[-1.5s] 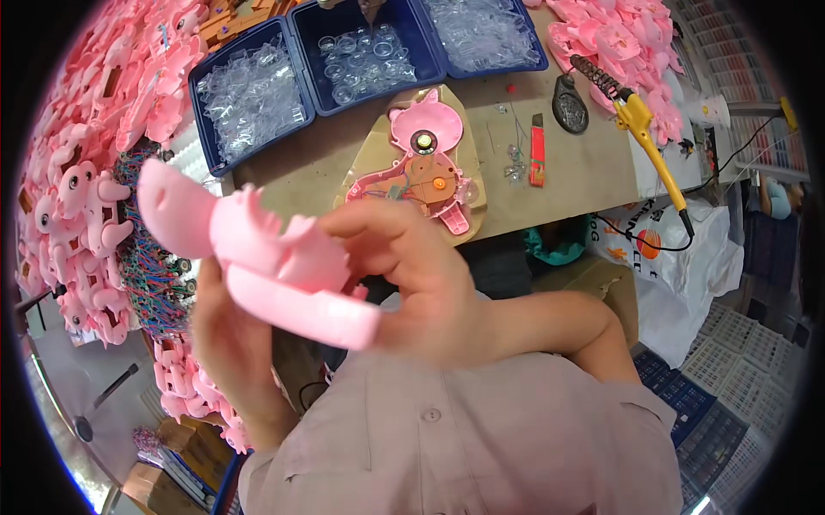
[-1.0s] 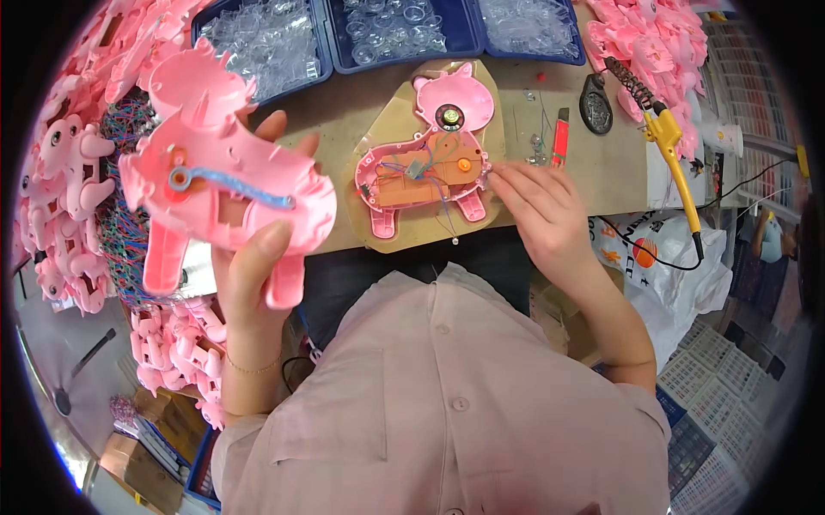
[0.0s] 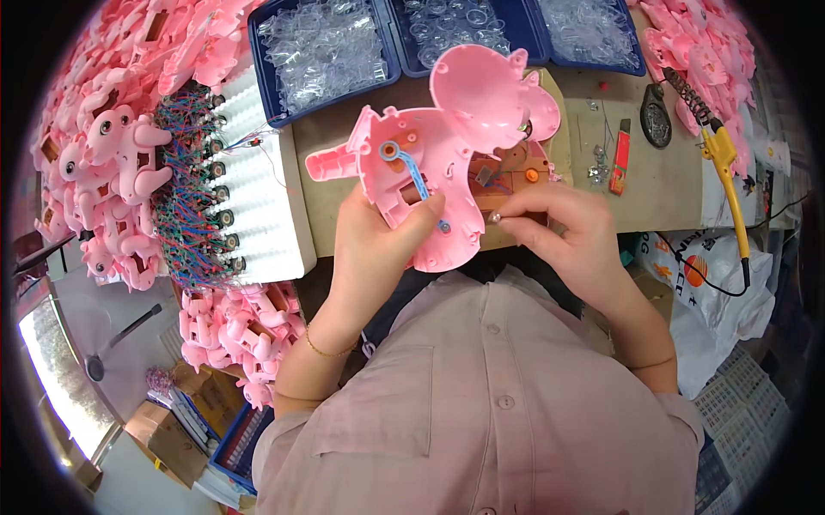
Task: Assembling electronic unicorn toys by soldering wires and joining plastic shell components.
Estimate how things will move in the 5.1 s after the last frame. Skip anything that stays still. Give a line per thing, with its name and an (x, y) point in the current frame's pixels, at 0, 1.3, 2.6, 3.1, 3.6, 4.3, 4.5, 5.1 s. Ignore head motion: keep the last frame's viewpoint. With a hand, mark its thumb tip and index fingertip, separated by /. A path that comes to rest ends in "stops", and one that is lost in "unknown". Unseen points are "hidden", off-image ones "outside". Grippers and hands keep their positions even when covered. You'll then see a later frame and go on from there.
pink unicorn shell half with blue linkage: (432, 161) (477, 167) (546, 162) (492, 156) (487, 174) (517, 152) stops
left hand: (441, 199)/(430, 171) (454, 212)/(452, 176) (490, 241)/(513, 196) (486, 241)/(495, 209) (428, 232)/(425, 203) (497, 221)/(526, 128) (486, 222)/(530, 149) (474, 216)/(512, 147)
right hand: (510, 227)/(505, 217) (534, 188)/(531, 174) (542, 202)/(513, 142) (510, 205)/(474, 114) (532, 209)/(472, 146) (576, 197)/(582, 191) (548, 222)/(539, 245) (563, 197)/(562, 180)

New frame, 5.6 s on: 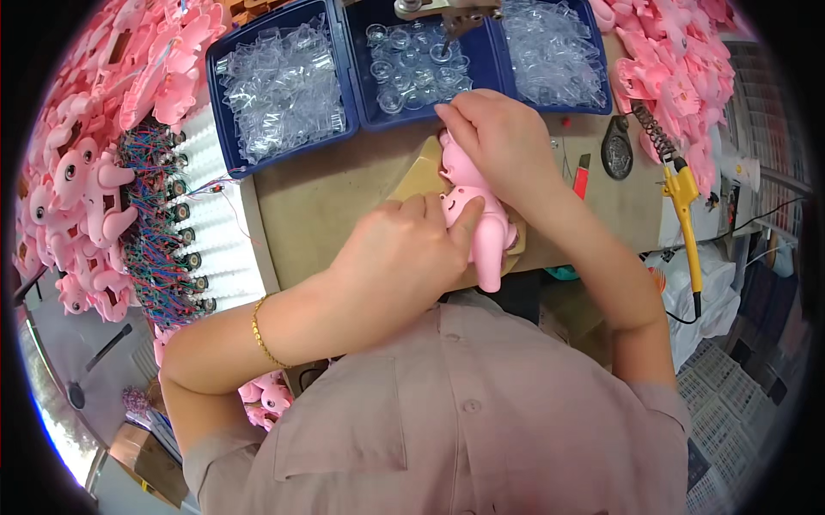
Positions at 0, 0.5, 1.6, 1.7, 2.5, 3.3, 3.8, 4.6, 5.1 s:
pink unicorn shell half with blue linkage: (474, 206) (467, 187) (471, 323) (469, 326) (514, 330) (523, 371) (511, 344) (373, 308) (461, 425)
pink unicorn shell half with gearbox and speaker: hidden hidden (474, 283) (473, 286) (519, 195) (545, 219) (531, 204) (445, 248) (514, 326)
left hand: (452, 262)/(463, 207) (457, 249)/(461, 201) (460, 329)/(468, 292) (458, 329)/(466, 292) (479, 383)/(418, 279) (461, 393)/(456, 315) (472, 350)/(460, 288) (370, 292)/(453, 270) (422, 382)/(478, 350)
right hand: (444, 117)/(457, 117) (472, 87)/(477, 97) (650, 372)/(503, 306) (647, 365)/(502, 307) (712, 281)/(648, 142) (666, 380)/(701, 279) (598, 403)/(647, 226) (633, 378)/(568, 287) (662, 504)/(481, 436)

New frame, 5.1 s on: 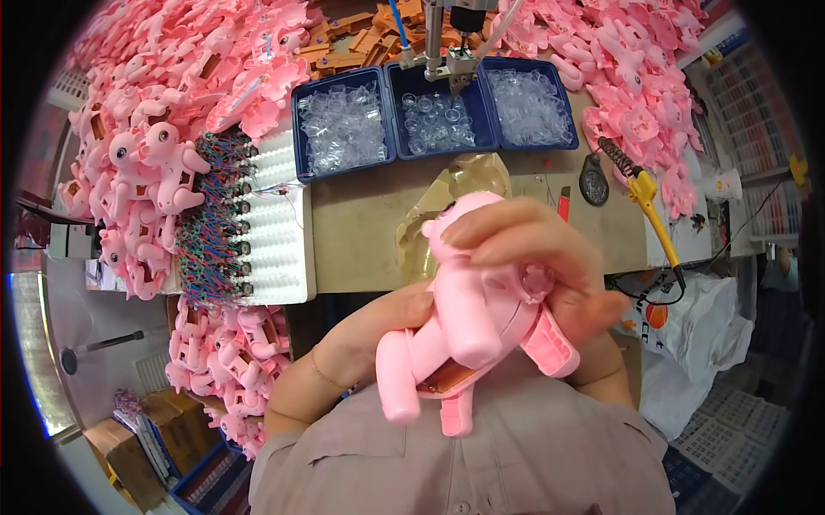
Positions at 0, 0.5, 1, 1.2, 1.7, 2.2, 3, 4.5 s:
pink unicorn shell half with blue linkage: (458, 303) (425, 291) (364, 274) (252, 386) (235, 390) (233, 398) hidden hidden
pink unicorn shell half with gearbox and speaker: (516, 332) (492, 313) (403, 266) (246, 361) (230, 382) (228, 391) hidden hidden
left hand: (429, 293)/(475, 295) (434, 305)/(454, 270) (400, 338)/(375, 274) (260, 401)/(259, 376) (230, 397)/(238, 394) (230, 404)/(237, 414) (140, 262)/(128, 265) (129, 276)/(116, 289)
right hand: (649, 297)/(468, 271) (587, 224)/(452, 271) (422, 292)/(414, 253) (393, 285)/(372, 270) (378, 283)/(371, 276) (345, 273)/(343, 267) (388, 272)/(391, 264) (382, 268)/(384, 265)

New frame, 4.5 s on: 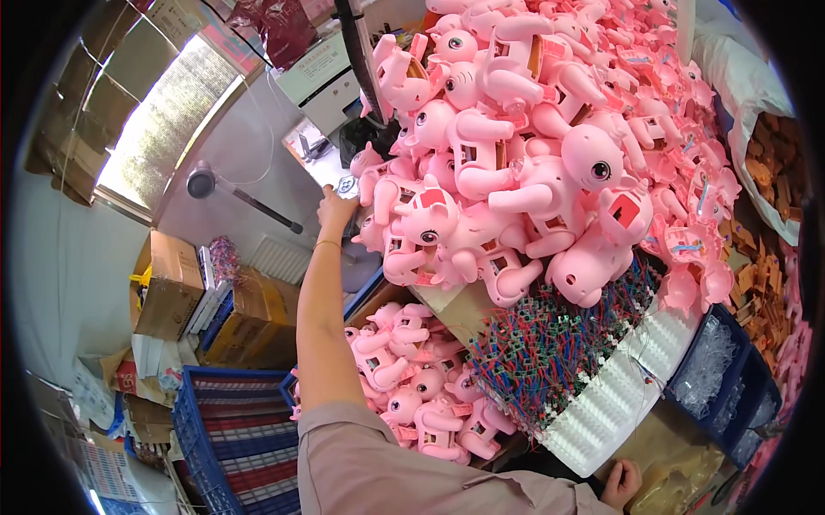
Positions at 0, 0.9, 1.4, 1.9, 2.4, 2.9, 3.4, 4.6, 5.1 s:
black smartphone: hidden (318, 192) (321, 193) (321, 195) (323, 194) (314, 310) (374, 441) (369, 433) (373, 420)
left hand: (356, 196)/(326, 188) (299, 182)/(320, 177) (300, 182)/(325, 173) (300, 185)/(324, 175) (299, 184)/(322, 173) (271, 299)/(311, 269) (349, 452)/(361, 404) (337, 420)/(364, 388) (343, 408)/(369, 376)
right hand: (616, 465)/(617, 461) (615, 466)/(616, 462) (616, 466)/(617, 462) (616, 466)/(617, 463) (616, 465)/(618, 460) (606, 479)/(605, 476) (441, 492)/(429, 468) outside unknown

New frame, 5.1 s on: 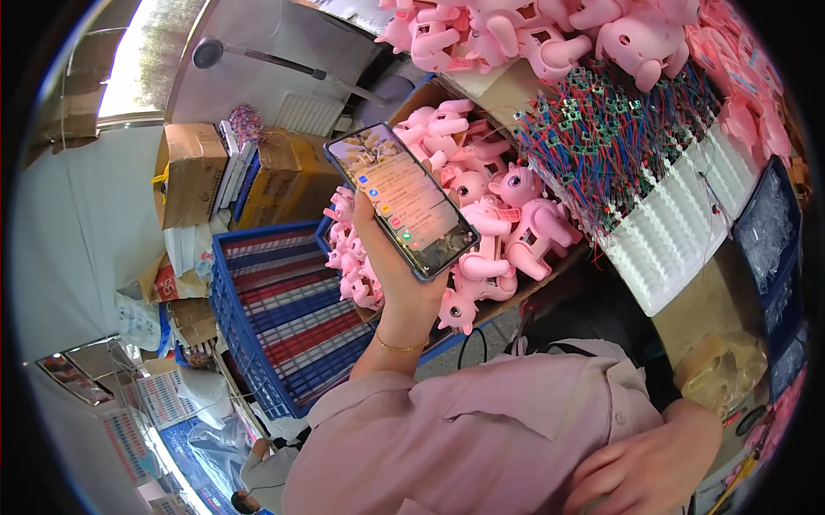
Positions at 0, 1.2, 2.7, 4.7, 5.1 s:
black smartphone: (401, 201) (319, 40) hidden hidden hidden
left hand: (364, 184)/(396, 146) (301, 31)/(320, 28) unknown
right hand: outside (661, 319)/(657, 320) (643, 292)/(646, 287) unknown

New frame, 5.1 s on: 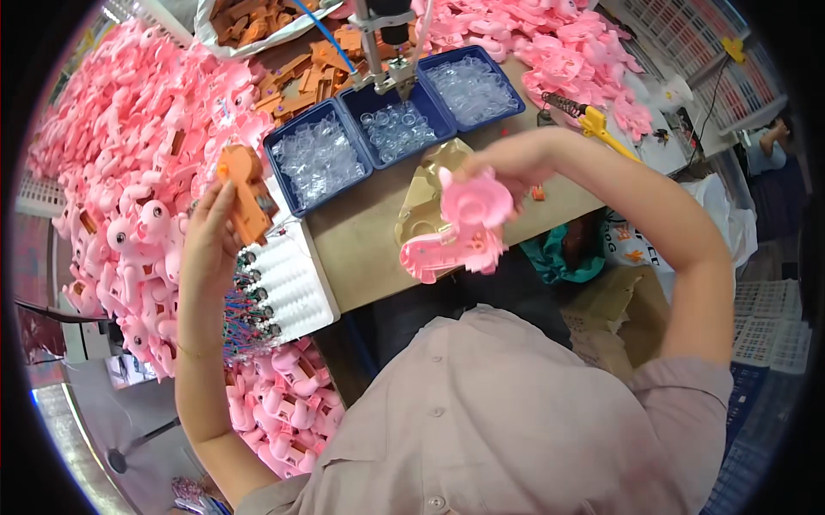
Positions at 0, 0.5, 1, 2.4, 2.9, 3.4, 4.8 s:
empty pink unicorn shell half: (464, 234) (443, 207) stops
orange gearbox module: (245, 193) (354, 252) (428, 214) (400, 217) (396, 227) (414, 248) (453, 204)
left hand: (224, 186)/(240, 176) (340, 240)/(364, 233) (389, 205)/(427, 208) (388, 214)/(397, 215) (377, 228)/(384, 216) (417, 267)/(396, 239) (461, 241)/(439, 205)
right hand: (462, 183)/(470, 212) (443, 254)/(424, 217) (456, 198)/(436, 174) (481, 359)/(472, 352) (479, 355)/(474, 348) (470, 195)/(453, 162) (461, 208)/(443, 174)

